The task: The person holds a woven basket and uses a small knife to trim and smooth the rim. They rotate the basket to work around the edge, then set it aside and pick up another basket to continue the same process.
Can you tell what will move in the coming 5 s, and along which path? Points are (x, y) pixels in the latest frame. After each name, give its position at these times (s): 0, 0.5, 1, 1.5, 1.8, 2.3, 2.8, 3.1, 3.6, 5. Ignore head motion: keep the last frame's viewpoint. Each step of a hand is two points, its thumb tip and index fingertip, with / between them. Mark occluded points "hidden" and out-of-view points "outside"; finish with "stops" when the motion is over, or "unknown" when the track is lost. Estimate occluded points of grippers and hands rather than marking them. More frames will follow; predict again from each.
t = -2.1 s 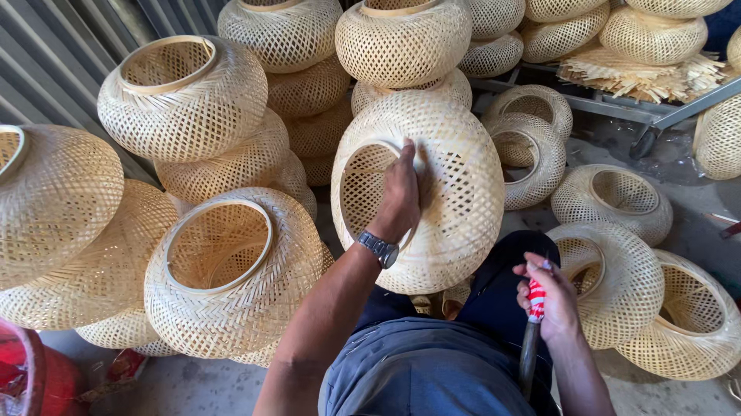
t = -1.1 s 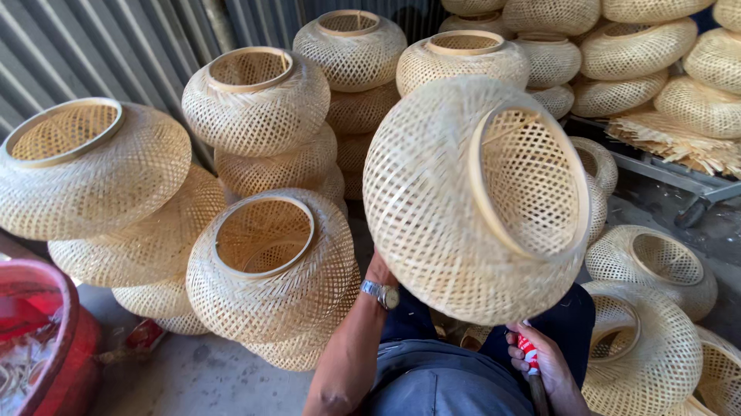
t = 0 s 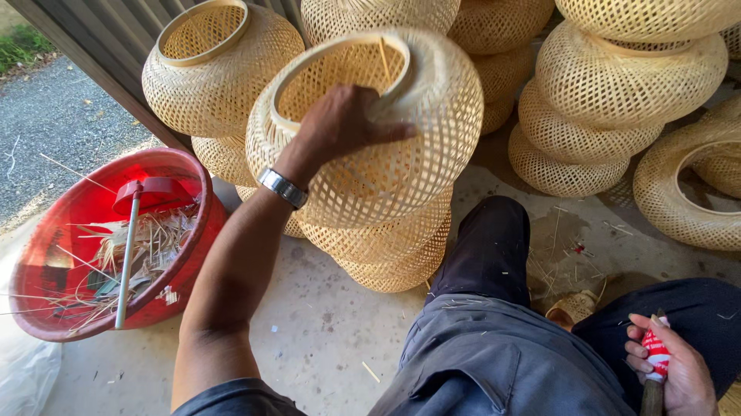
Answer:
round woven bamboo basket: (365, 125) (348, 125) (347, 121) (321, 152) stops
small knife with red and white wrapped handle: (655, 358) (656, 365) (647, 357) (643, 350) (659, 321) (606, 320) (626, 353) hidden hidden outside
left hand: (411, 137)/(378, 120) (405, 153)/(363, 132) (397, 125)/(364, 116) (500, 203)/(481, 164) (503, 326)/(520, 282) (436, 297)/(418, 268) (474, 404)/(470, 394) (490, 413)/(483, 400) (512, 413)/(498, 397) (564, 372)/(517, 316)
right hand: (655, 319)/(630, 315) (656, 325)/(631, 320) (645, 321)/(627, 317) (641, 310)/(619, 306) (648, 296)/(630, 290) (591, 291)/(565, 283) (593, 336)/(599, 328) (637, 415)/(645, 395) outside/(682, 412) outside

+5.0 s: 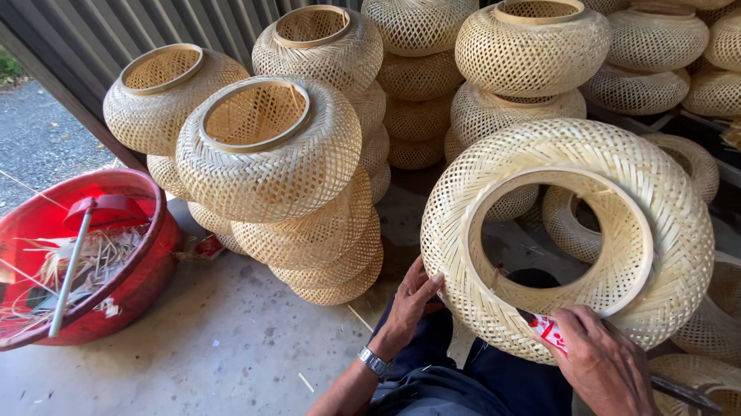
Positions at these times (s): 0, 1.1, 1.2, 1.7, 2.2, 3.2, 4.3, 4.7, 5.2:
round woven bamboo basket: (566, 240) (572, 214) (566, 212) (531, 240) (514, 253) (496, 254) (509, 253) stops
small knife with red and white wrapped handle: (551, 335) (558, 353) (637, 345) (657, 291) (626, 280) (596, 276) (622, 304) (601, 300) (653, 280)
left hand: (441, 273)/(423, 247) (545, 172)/(549, 182) (537, 172)/(541, 182) (522, 216)/(526, 209) (544, 283)/(534, 235) (532, 284)/(533, 250) (527, 273)/(527, 235) (523, 271)/(530, 242) (504, 261)/(530, 247)
right hand: (539, 338)/(558, 312) (535, 344)/(564, 307) (596, 328)/(647, 297) (597, 303)/(617, 254) (583, 303)/(587, 253) (569, 306)/(572, 258) (575, 314)/(578, 271) (571, 320)/(566, 279) (596, 289)/(610, 247)

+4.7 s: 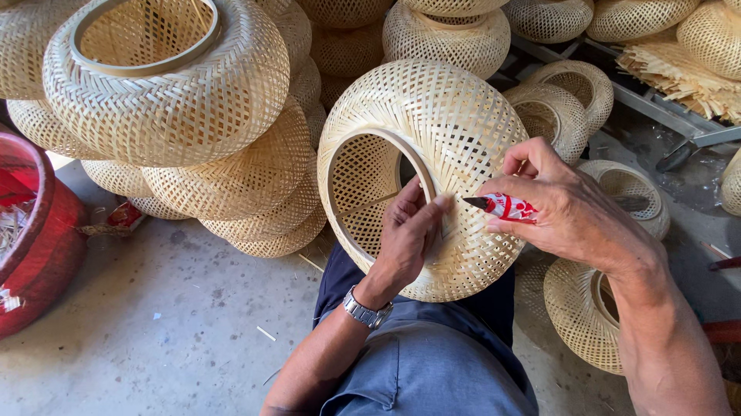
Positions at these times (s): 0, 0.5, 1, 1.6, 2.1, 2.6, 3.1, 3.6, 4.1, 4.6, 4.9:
round woven bamboo basket: (423, 180) (424, 179) (444, 194) (426, 170) (426, 176) (421, 173) (432, 160) (406, 141) (412, 149) (425, 156) (419, 156)
small knife with red and white wrapped handle: (514, 209) (554, 180) (572, 170) (546, 208) (509, 222) (578, 191) (566, 218) (560, 227) (573, 212) (573, 223) (563, 177)
left hand: (444, 199)/(447, 170) (425, 193)/(447, 175) (388, 156)/(413, 156) (433, 159)/(445, 146) (440, 166)/(454, 152) (415, 164)/(427, 147) (405, 168)/(419, 147) (417, 190)/(420, 165) (408, 184)/(413, 155) (417, 188)/(426, 164) (439, 205)/(445, 180)
right hand: (492, 234)/(482, 196) (509, 200)/(516, 157) (536, 199)/(552, 138) (511, 233)/(508, 192) (492, 237)/(486, 207) (574, 181)/(559, 151) (561, 190)/(545, 156) (552, 176)/(541, 138) (576, 155)/(570, 133) (571, 177)/(549, 171) (520, 185)/(558, 128)

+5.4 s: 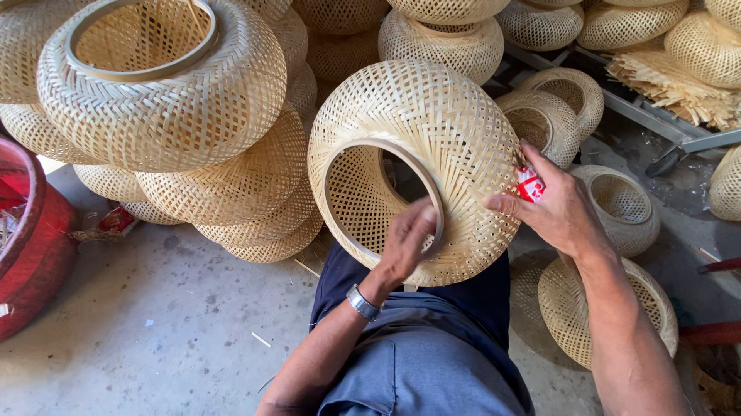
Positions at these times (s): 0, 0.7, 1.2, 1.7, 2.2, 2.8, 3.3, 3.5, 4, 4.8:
round woven bamboo basket: (415, 173) (424, 174) (416, 169) (409, 166) (414, 176) (430, 189) (430, 191) (422, 171) (420, 176) (416, 178)
small knife with red and white wrapped handle: (530, 185) (545, 201) (532, 268) (539, 257) (557, 207) (554, 181) (559, 195) (580, 222) (475, 252) (467, 254)
left hand: (432, 209)/(444, 210) (385, 147)/(398, 146) (386, 141)/(395, 129) (393, 151)/(403, 135) (440, 188)/(451, 174) (473, 219)/(487, 206) (420, 169)/(428, 164) (427, 175)/(431, 170) (427, 193)/(430, 186) (422, 197)/(426, 188)
right hand: (489, 203)/(516, 142) (503, 215)/(531, 156) (538, 226)/(522, 222) (533, 229)/(529, 228) (519, 199)/(542, 172) (504, 196)/(548, 145) (508, 209)/(560, 158) (536, 206)/(577, 172) (445, 258)/(459, 196) (438, 264)/(453, 199)

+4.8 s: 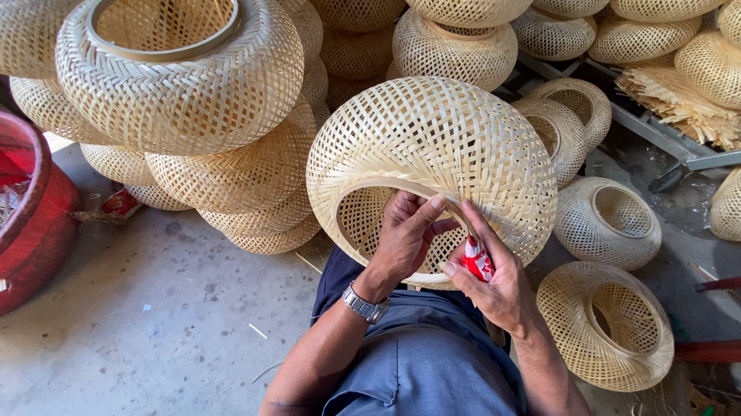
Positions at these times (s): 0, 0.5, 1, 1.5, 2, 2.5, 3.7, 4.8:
round woven bamboo basket: (431, 181) (429, 184) (439, 193) (431, 198) (441, 145) (438, 151) (449, 190) (430, 164)
small knife with red and white wrapped handle: (478, 260) (476, 263) (596, 188) (563, 213) (569, 262) (534, 246) (503, 224) (518, 270)
left hand: (436, 200)/(440, 192) (436, 201)/(441, 193) (448, 216)/(453, 213) (378, 159)/(402, 150) (345, 147)/(383, 126) (342, 156)/(385, 138) (372, 159)/(400, 152) (352, 163)/(383, 147)
right hand: (448, 268)/(467, 205) (446, 270)/(466, 204) (540, 198)/(598, 141) (512, 234)/(556, 175) (528, 254)/(570, 199) (506, 254)/(519, 204) (483, 220)/(488, 193) (478, 268)/(482, 233)

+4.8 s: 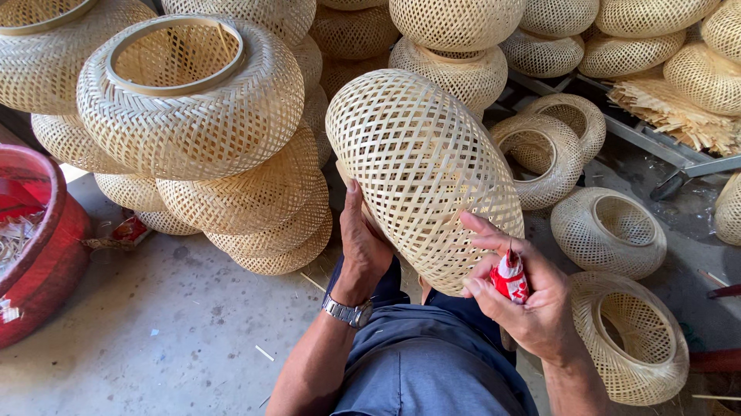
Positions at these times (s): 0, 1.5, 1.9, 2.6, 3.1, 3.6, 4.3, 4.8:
round woven bamboo basket: (425, 181) (426, 177) (430, 180) (441, 188) (434, 193) (430, 191) (427, 195) (429, 183)
small knife with red and white wrapped handle: (511, 280) (553, 236) (511, 225) (521, 215) (554, 221) (515, 222) (494, 225) (565, 194)
left hand: (351, 183)/(380, 167) (354, 199)/(385, 193) (365, 200)/(388, 198) (375, 201)/(393, 213) (412, 216)/(414, 210) (443, 228)/(432, 222) (448, 235)/(436, 226) (459, 256)/(430, 246)
right hand: (472, 279)/(474, 245) (529, 211)/(520, 196) (494, 244)/(490, 187) (499, 233)/(467, 193) (531, 234)/(514, 202) (488, 223)/(504, 193) (486, 226)/(493, 198) (528, 192)/(553, 155)

